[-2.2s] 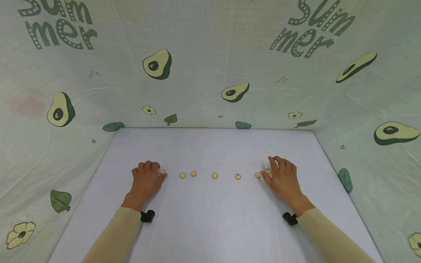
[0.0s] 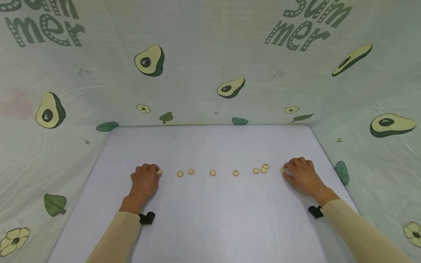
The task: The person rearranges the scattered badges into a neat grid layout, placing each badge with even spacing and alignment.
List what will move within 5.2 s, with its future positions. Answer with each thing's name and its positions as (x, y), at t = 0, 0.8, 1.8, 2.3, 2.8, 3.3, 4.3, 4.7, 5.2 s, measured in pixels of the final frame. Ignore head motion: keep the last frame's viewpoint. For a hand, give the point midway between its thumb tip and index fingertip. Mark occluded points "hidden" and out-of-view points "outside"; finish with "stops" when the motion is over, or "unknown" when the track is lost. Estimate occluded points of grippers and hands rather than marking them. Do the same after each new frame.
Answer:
round cream badge: (283, 170) (282, 171) (260, 149) (243, 144) stops
right hand: (289, 172) (287, 173) (264, 150) (246, 144) (245, 146) (245, 145) (250, 146) (262, 152) (263, 165)

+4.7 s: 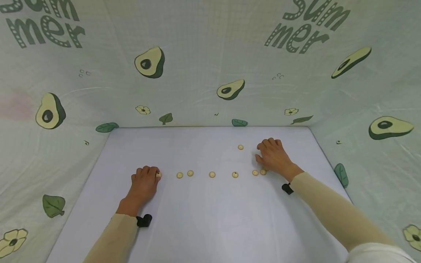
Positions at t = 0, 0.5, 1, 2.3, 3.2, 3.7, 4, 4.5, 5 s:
round cream badge with dark mark: (265, 168) (265, 168) (265, 167) (267, 168) (268, 169) (268, 167) (267, 165) (257, 158) (246, 147)
right hand: (261, 153) (263, 167) (270, 169) (272, 170) (272, 170) (273, 169) (271, 166) (261, 159) (249, 147)

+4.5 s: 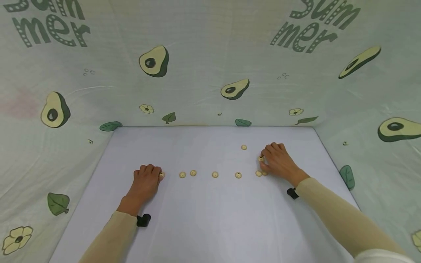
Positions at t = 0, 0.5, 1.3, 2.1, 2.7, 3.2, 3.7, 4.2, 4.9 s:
round cream badge with dark mark: (261, 159) (250, 147) (229, 147) stops
right hand: (265, 159) (253, 148) (231, 147) (233, 148) (248, 146) (268, 160) (269, 173) stops

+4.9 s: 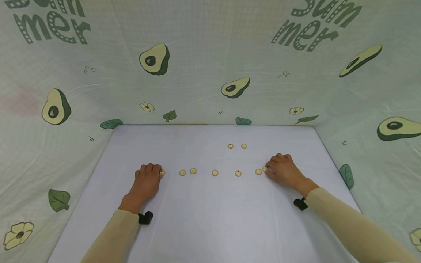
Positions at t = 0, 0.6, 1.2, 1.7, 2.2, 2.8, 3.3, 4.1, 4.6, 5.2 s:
round cream badge: (265, 169) (265, 168) (256, 159) (243, 150) (225, 146) (215, 145) stops
right hand: (270, 171) (270, 170) (261, 159) (247, 150) (229, 146) (219, 145) (218, 145) (217, 145) (227, 143) (249, 149)

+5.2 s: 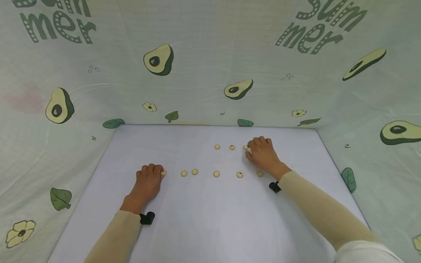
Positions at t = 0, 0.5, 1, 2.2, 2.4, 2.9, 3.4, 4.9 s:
round cream badge: (260, 173) (260, 173) (260, 173) (260, 173) (259, 172) (254, 159) (250, 158) (248, 158)
right hand: (251, 150) (266, 165) (263, 175) (262, 175) (262, 174) (258, 160) (253, 159) (252, 159)

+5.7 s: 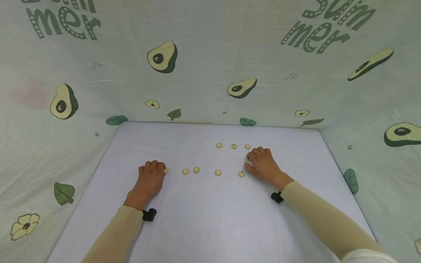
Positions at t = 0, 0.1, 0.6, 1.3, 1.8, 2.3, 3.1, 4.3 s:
round cream badge with dark mark: (241, 174) (241, 174) (241, 174) (242, 173) (241, 171) (248, 159) (237, 157) (235, 157)
right hand: (250, 162) (250, 163) (245, 175) (244, 175) (244, 173) (250, 160) (239, 158) (238, 158)

